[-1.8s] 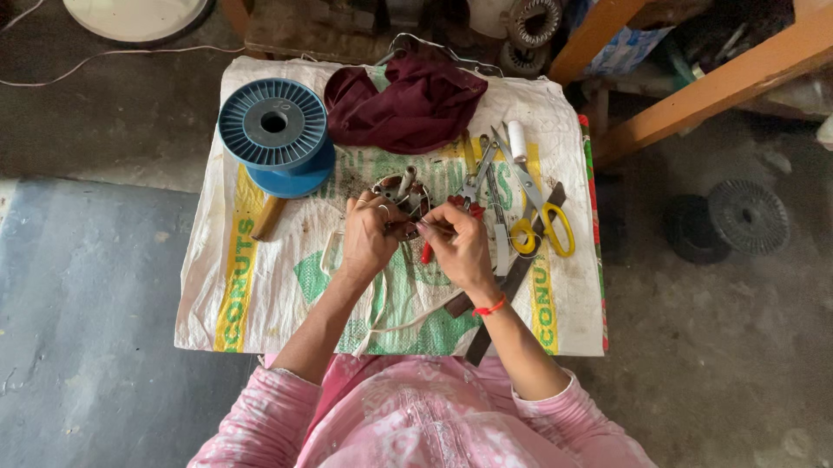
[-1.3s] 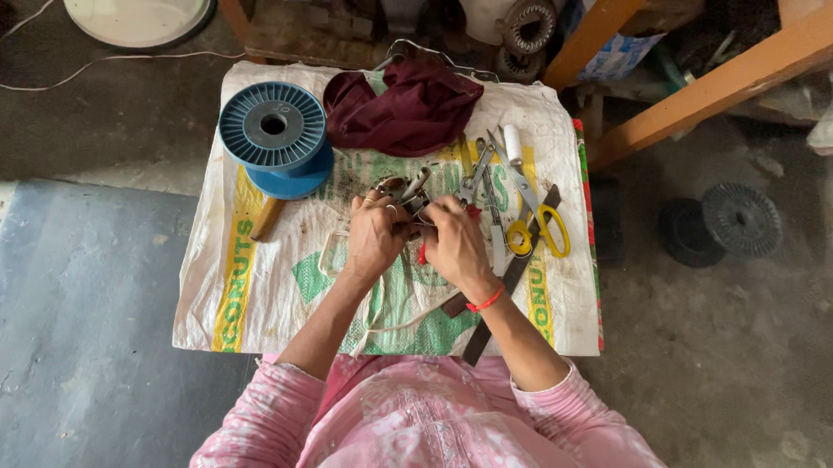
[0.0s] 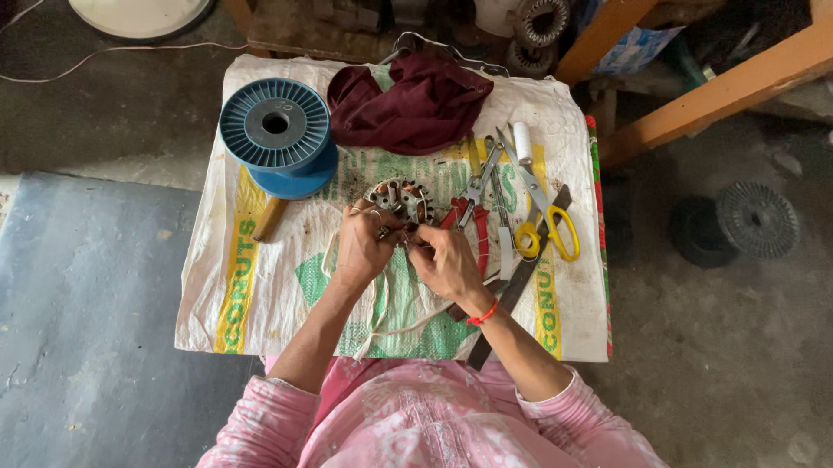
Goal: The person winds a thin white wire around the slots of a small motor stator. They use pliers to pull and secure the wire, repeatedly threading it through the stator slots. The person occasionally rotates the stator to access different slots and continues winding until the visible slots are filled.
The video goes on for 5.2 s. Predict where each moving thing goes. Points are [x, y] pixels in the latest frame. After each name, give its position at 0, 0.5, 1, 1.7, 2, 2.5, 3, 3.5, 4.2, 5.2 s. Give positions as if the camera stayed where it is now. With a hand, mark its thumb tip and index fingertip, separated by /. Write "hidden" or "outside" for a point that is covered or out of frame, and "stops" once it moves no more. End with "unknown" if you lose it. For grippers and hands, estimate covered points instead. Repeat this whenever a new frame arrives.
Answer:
thin white wire: [410, 227] [408, 225] [416, 213] [390, 196] [387, 197] [387, 197] [441, 211] [431, 211] stops
red-handled pliers: [470, 205] [470, 205] [470, 205] [470, 205] [470, 205] [470, 205] [470, 205] [470, 205] [470, 205] [450, 222]
left hand: [400, 235]/[400, 222] [397, 229]/[400, 218] [393, 223]/[394, 217] [396, 224]/[395, 215] [395, 225]/[395, 216] [394, 224]/[393, 217] [394, 219]/[392, 216] [394, 223]/[391, 217] [388, 220]/[393, 217] [386, 221]/[390, 217]
right hand: [415, 245]/[418, 254] [410, 235]/[408, 236] [449, 175]/[461, 184] [392, 197]/[399, 190] [384, 193]/[397, 187] [387, 196]/[407, 180] [472, 217]/[476, 196] [443, 213]/[445, 205] [444, 210]/[446, 198] [474, 214]/[470, 209]

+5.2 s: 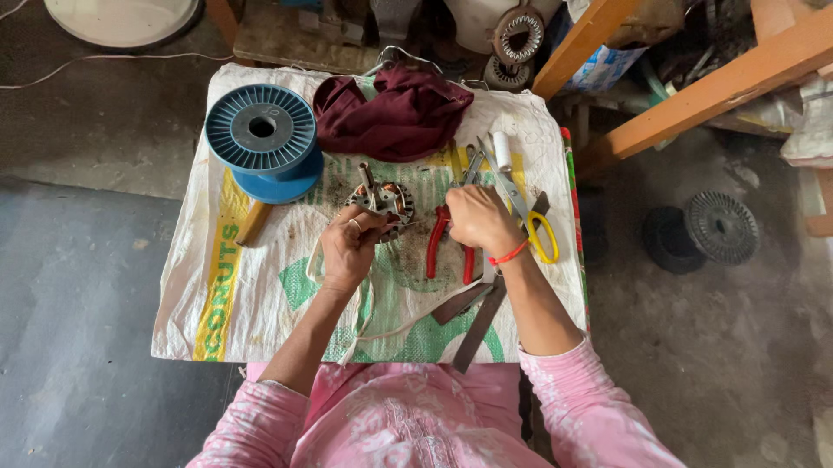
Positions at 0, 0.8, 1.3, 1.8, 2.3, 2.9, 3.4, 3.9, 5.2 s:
thin white wire: [424, 222] [424, 233] [425, 231] [426, 231] [419, 233] [405, 228] [398, 195] [420, 226] [437, 226]
right hand: [467, 220]/[462, 215] [442, 234]/[446, 228] [444, 231]/[446, 224] [445, 230]/[445, 223] [427, 238]/[430, 236] [405, 236]/[412, 233] [405, 197]/[404, 188] [401, 208]/[398, 198] [445, 150]/[461, 143]

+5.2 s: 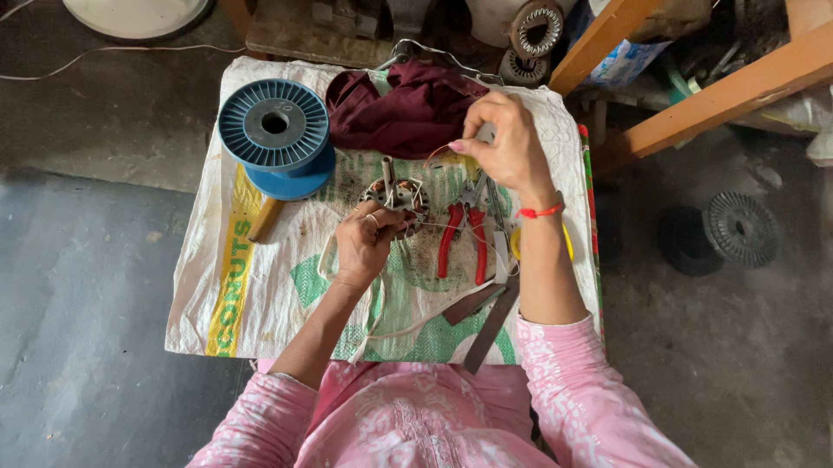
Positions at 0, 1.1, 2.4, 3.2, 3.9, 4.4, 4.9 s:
thin white wire: [446, 226] [427, 209] [426, 215] [434, 217] [430, 215] [420, 214] [430, 220]
right hand: [455, 149]/[472, 142] [443, 202]/[455, 205] [446, 213]/[453, 217] [462, 202]/[473, 207] [449, 204]/[456, 206] [413, 242]/[416, 238] [406, 291]/[405, 277]

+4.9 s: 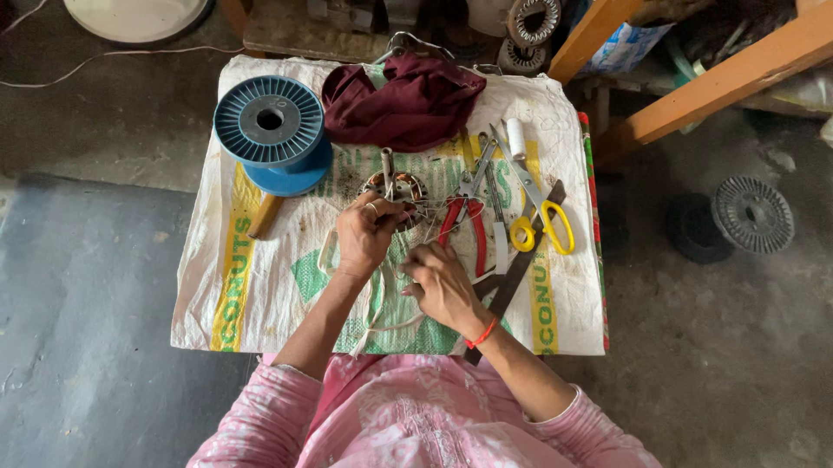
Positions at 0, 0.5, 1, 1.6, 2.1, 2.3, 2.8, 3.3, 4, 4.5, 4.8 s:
thin white wire: [428, 214] [443, 212] [435, 217] [455, 256] [437, 219] [442, 218] [435, 219] [444, 207] [441, 236] [420, 219] [415, 200]
right hand: [406, 286]/[405, 271] [449, 253]/[452, 256] [425, 262]/[436, 264] [527, 290]/[536, 292] [475, 203]/[480, 207] [494, 203]/[505, 203] [468, 241]/[468, 230] [481, 222]/[485, 222] [463, 230]/[473, 209] [421, 232]/[425, 232] [430, 185]/[434, 199]

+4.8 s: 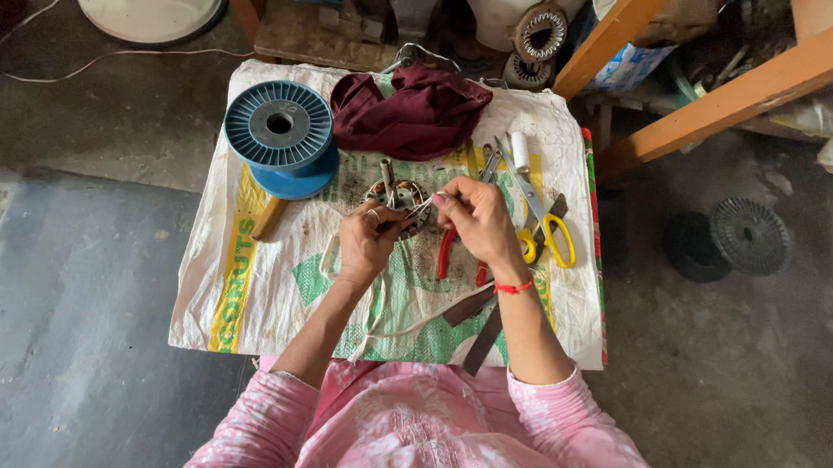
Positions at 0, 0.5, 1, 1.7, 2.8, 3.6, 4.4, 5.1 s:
thin white wire: [420, 208] [423, 207] [444, 234] [421, 219] [389, 200] [401, 197] [385, 223] [410, 186]
right hand: [436, 193]/[440, 207] [458, 183]/[456, 192] [471, 224]/[478, 230] [423, 225]/[433, 233] [387, 180]/[392, 199] [409, 170]/[408, 191] [383, 224]/[384, 238] [410, 152]/[414, 173]

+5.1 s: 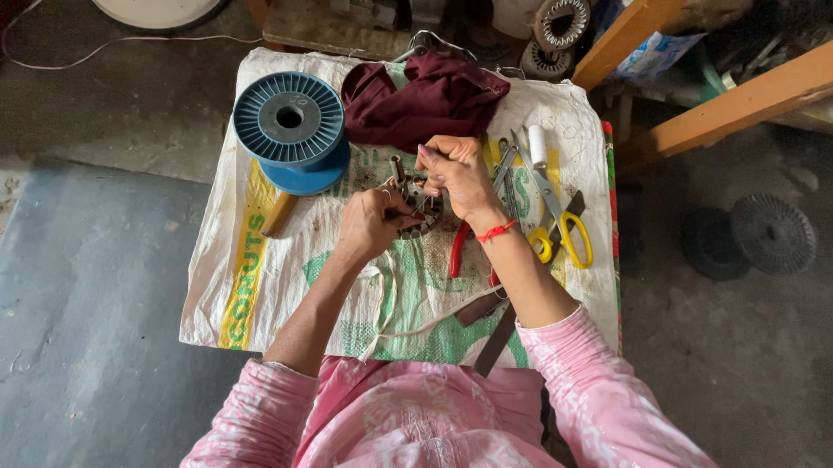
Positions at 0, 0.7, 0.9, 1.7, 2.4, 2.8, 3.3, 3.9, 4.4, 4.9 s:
thin white wire: [419, 182] [409, 176] [403, 178] [410, 190] [481, 264] [385, 257] [460, 246] [451, 244] [430, 238] [416, 240]
right hand: [420, 147]/[424, 169] [411, 145]/[414, 168] [403, 146]/[408, 170] [415, 163]/[415, 184] [361, 255]/[365, 253] [366, 353]/[379, 345] [490, 244]/[491, 241] [486, 244]/[497, 245] [434, 241]/[443, 246] [425, 245]/[432, 249]

